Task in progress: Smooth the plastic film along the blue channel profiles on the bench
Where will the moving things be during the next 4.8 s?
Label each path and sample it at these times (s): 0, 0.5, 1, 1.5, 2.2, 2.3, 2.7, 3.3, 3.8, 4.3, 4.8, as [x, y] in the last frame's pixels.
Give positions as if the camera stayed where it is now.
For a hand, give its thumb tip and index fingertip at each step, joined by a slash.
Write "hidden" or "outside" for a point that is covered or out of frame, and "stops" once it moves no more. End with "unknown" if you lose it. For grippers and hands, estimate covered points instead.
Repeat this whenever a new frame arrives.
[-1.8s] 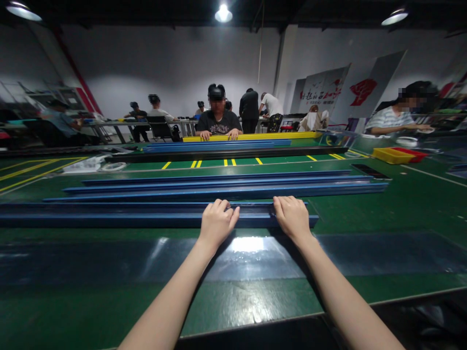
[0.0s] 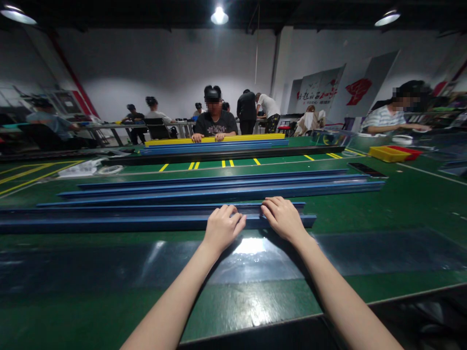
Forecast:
clear plastic film strip: [163, 215] [163, 215] [163, 215] [163, 215] [163, 215] [163, 215] [163, 215] [163, 215] [174, 215] stops
left hand: [244, 216]/[240, 221] [242, 216]/[238, 221] [242, 215]/[238, 220] [242, 216]/[238, 221] [243, 217]/[238, 220] [243, 218]/[239, 220] [258, 228]/[260, 218] [288, 231]/[290, 218] [287, 232]/[291, 216] [281, 227]/[282, 216] [279, 227]/[278, 217]
right hand: [262, 207]/[262, 206] [260, 210]/[262, 205] [260, 210]/[262, 206] [260, 210]/[263, 206] [261, 211]/[264, 208] [261, 211]/[262, 207] [276, 198]/[272, 202] [313, 198]/[309, 202] [308, 203]/[310, 212] [307, 207]/[309, 213] [307, 210]/[308, 214]

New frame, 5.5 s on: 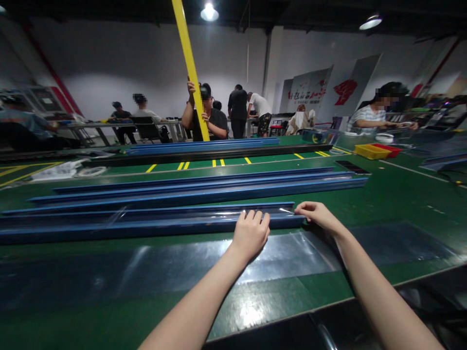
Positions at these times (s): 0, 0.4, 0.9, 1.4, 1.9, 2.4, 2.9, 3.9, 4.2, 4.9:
right hand: [295, 210]/[297, 214] [303, 202]/[303, 203] [295, 203]/[298, 205] [294, 207]/[294, 211] stops

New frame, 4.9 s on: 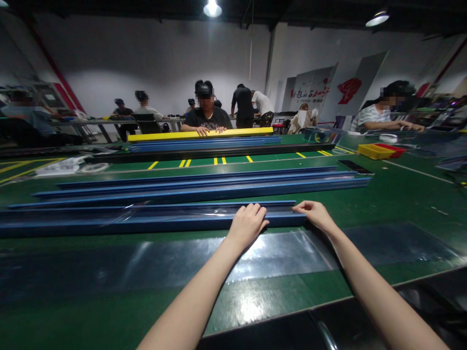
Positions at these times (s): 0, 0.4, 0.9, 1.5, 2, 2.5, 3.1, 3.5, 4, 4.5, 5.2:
long blue channel profile: [144, 220] [144, 220] [144, 220] [144, 220] [144, 220] [144, 220] [141, 219] [142, 220] [138, 221] [134, 220] [133, 220]
clear plastic film strip: [158, 213] [158, 214] [156, 214] [155, 214] [156, 214] [156, 215] [155, 214] [153, 214] [149, 215] [145, 214] [145, 214]
left hand: [268, 223]/[264, 217] [267, 222]/[261, 220] [268, 221]/[259, 220] [268, 221]/[260, 219] [267, 221]/[262, 218] [267, 221]/[262, 217] [261, 226]/[255, 217] [246, 228]/[237, 218] [233, 228]/[225, 220] [229, 227]/[222, 222] [230, 227]/[221, 220]
right hand: [293, 208]/[295, 212] [293, 208]/[295, 212] [294, 208]/[294, 212] [292, 212]/[294, 214] [293, 211]/[293, 214] [293, 212]/[293, 214] [294, 200]/[295, 210] [257, 206]/[264, 215] [260, 209]/[266, 217] [258, 213]/[263, 221] [258, 213]/[261, 217]

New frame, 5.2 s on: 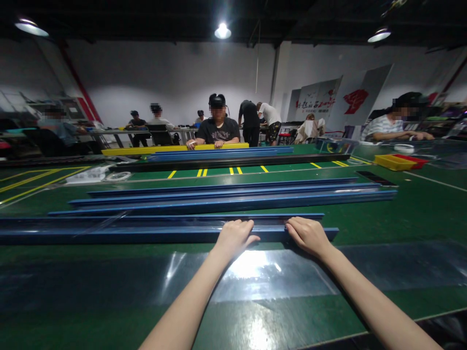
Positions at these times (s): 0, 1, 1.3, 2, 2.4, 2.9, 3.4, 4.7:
long blue channel profile: [166, 230] [166, 231] [168, 230] [179, 230] [180, 230] [181, 230] [188, 228] [191, 229]
clear plastic film strip: [176, 225] [175, 225] [178, 224] [187, 224] [187, 223] [189, 224] [194, 222] [197, 223]
right hand: [287, 226]/[289, 230] [285, 219]/[290, 228] [290, 219]/[295, 228] [312, 215]/[318, 226] [282, 219]/[288, 228] [278, 220]/[284, 228] [294, 216]/[301, 227] [295, 215]/[303, 227]

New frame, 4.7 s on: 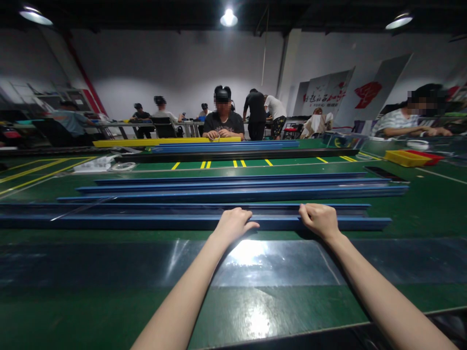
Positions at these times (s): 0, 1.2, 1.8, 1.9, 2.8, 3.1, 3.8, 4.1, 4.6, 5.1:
long blue channel profile: [194, 217] [194, 217] [201, 217] [209, 218] [217, 219] stops
clear plastic film strip: [201, 212] [201, 212] [206, 212] [213, 213] [219, 214] stops
right hand: [300, 206]/[307, 219] [284, 208]/[289, 217] [290, 206]/[296, 217] [301, 205]/[306, 218] [289, 207]/[293, 217] stops

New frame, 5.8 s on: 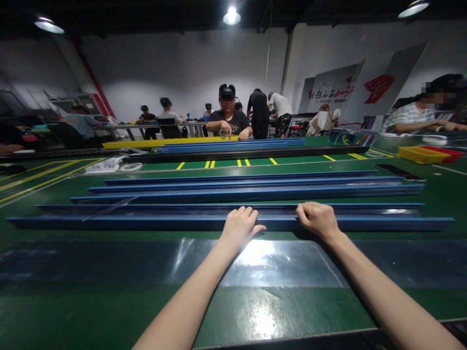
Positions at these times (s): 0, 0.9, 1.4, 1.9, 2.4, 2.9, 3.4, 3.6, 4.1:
long blue channel profile: [231, 218] [244, 218] [243, 217] [241, 218] [249, 219] stops
clear plastic film strip: [231, 213] [244, 213] [243, 213] [242, 213] [249, 214] stops
right hand: [298, 206]/[304, 218] [305, 206]/[312, 215] [290, 209]/[296, 217] [292, 207]/[296, 216] [308, 205]/[314, 216] stops

